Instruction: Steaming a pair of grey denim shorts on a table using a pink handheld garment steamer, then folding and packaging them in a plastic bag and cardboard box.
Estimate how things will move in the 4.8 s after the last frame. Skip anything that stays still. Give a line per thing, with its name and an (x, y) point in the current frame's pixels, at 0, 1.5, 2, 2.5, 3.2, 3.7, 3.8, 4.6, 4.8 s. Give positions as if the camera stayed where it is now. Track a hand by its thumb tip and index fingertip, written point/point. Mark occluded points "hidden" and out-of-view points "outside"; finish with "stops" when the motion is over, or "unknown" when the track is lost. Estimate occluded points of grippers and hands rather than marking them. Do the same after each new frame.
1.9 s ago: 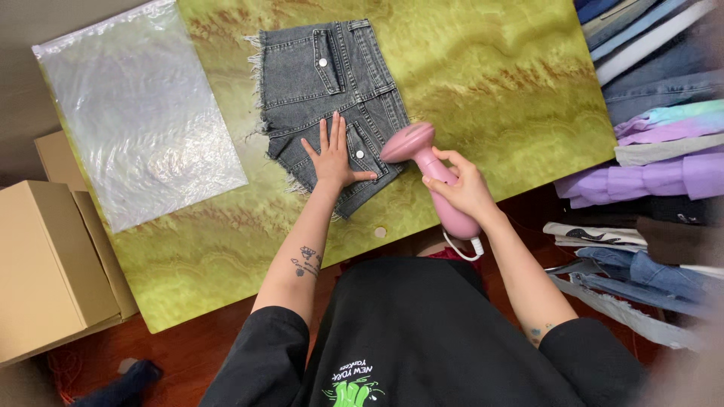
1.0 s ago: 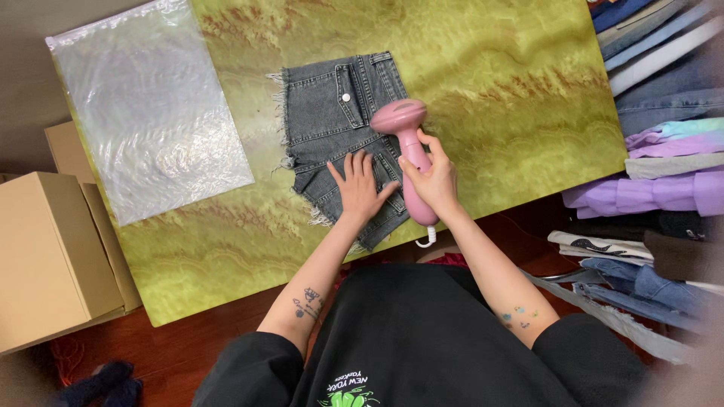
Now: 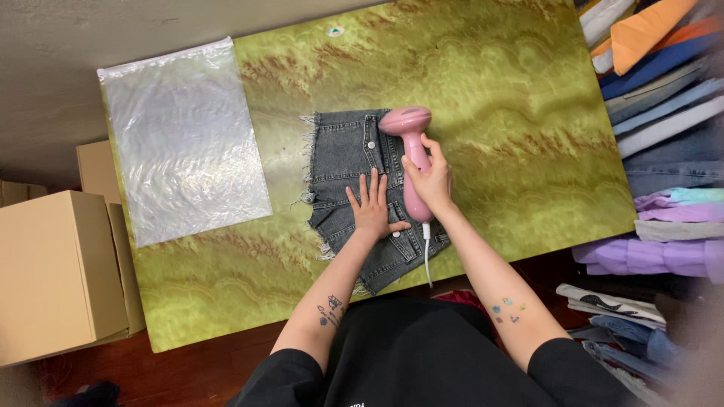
grey denim shorts: (371, 189) (371, 189) (371, 189) (371, 189) (371, 189) (369, 172) (368, 172) (376, 180) (412, 179)
pink handheld garment steamer: (415, 159) (423, 201) (415, 162) (426, 179) (413, 153) (441, 168) (444, 189) (527, 212) (542, 214)
left hand: (408, 227)/(384, 175) (407, 228)/(378, 173) (405, 229)/(377, 174) (409, 225)/(377, 170) (405, 225)/(376, 168) (405, 217)/(374, 163) (406, 209)/(368, 159) (403, 191)/(374, 173) (424, 182)/(397, 170)
right hand: (406, 160)/(420, 137) (412, 203)/(428, 176) (407, 163)/(423, 139) (414, 174)/(429, 148) (403, 151)/(419, 127) (429, 170)/(443, 141) (431, 190)/(444, 160) (519, 217)/(522, 186) (534, 217)/(541, 187)

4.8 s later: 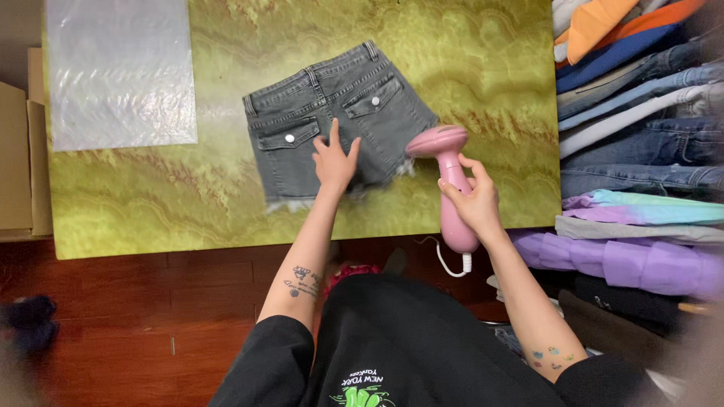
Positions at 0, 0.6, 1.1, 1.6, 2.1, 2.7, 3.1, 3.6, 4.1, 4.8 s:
grey denim shorts: (334, 127) (337, 123) (316, 109) (319, 113) (323, 115) (326, 147) (328, 148) (328, 148) (316, 113) (328, 115)
pink handheld garment steamer: (452, 183) (371, 140) (338, 130) (378, 167) (399, 164) (362, 142) (359, 123) (352, 91) (364, 135) (372, 134)
left hand: (357, 139)/(333, 122) (333, 184)/(298, 136) (314, 157)/(311, 93) (315, 157)/(314, 94) (329, 162)/(295, 111) (348, 177)/(329, 123) (350, 175)/(318, 119) (350, 176)/(318, 119) (310, 123)/(290, 97) (317, 172)/(317, 114)
right hand: (443, 184)/(458, 157) (360, 143)/(369, 114) (325, 135)/(335, 107) (367, 170)/(377, 141) (390, 158)/(413, 139) (354, 140)/(375, 119) (348, 120)/(366, 95) (343, 85)/(360, 62) (356, 143)/(364, 113) (361, 147)/(361, 115)

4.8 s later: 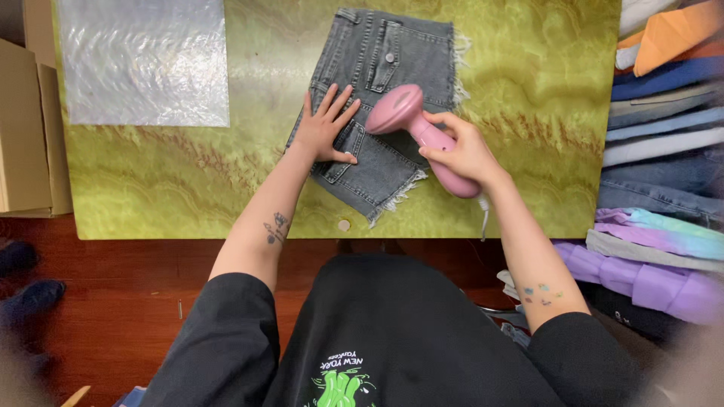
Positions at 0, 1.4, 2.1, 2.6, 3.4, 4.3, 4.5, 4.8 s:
grey denim shorts: (377, 109) (381, 91) (381, 91) (380, 84) (381, 105) (386, 108) (386, 108) (379, 113)
pink handheld garment steamer: (430, 139) (383, 175) (382, 191) (425, 132) (454, 144) (413, 86) (414, 75) (417, 100)
left hand: (354, 165)/(360, 102) (325, 121)/(333, 100) (320, 119)/(331, 101) (369, 163)/(364, 111) (340, 153)/(339, 121) (405, 177)/(372, 125) (404, 178)/(373, 125) (366, 189)/(367, 125)
right hand: (418, 152)/(420, 117) (374, 185)/(377, 155) (372, 204)/(372, 171) (413, 132)/(429, 102) (441, 146)/(454, 111) (405, 85)/(420, 58) (406, 74)/(422, 47) (407, 102)/(422, 69)

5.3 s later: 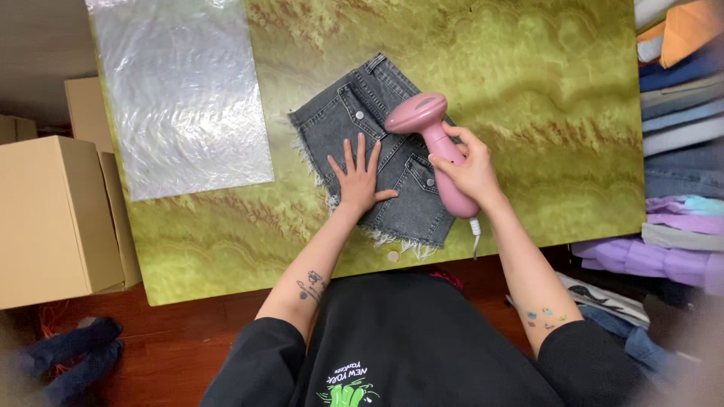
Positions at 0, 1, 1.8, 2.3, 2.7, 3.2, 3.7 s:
grey denim shorts: (381, 156) (377, 152) (378, 149) (378, 147) (368, 134) (423, 156) (422, 157)
pink handheld garment steamer: (439, 151) (461, 148) (494, 160) (497, 189) (511, 164) (494, 164) (478, 144)
left hand: (395, 197)/(378, 143) (390, 180)/(395, 113) (385, 159)/(356, 123) (384, 157)/(359, 126) (370, 143)/(329, 142) (437, 203)/(433, 158) (440, 200)/(419, 152)
right hand: (430, 155)/(442, 124) (456, 157)/(459, 122) (494, 177)/(488, 142) (502, 207)/(488, 178) (500, 169)/(513, 136) (485, 158)/(503, 135) (468, 140)/(483, 115)

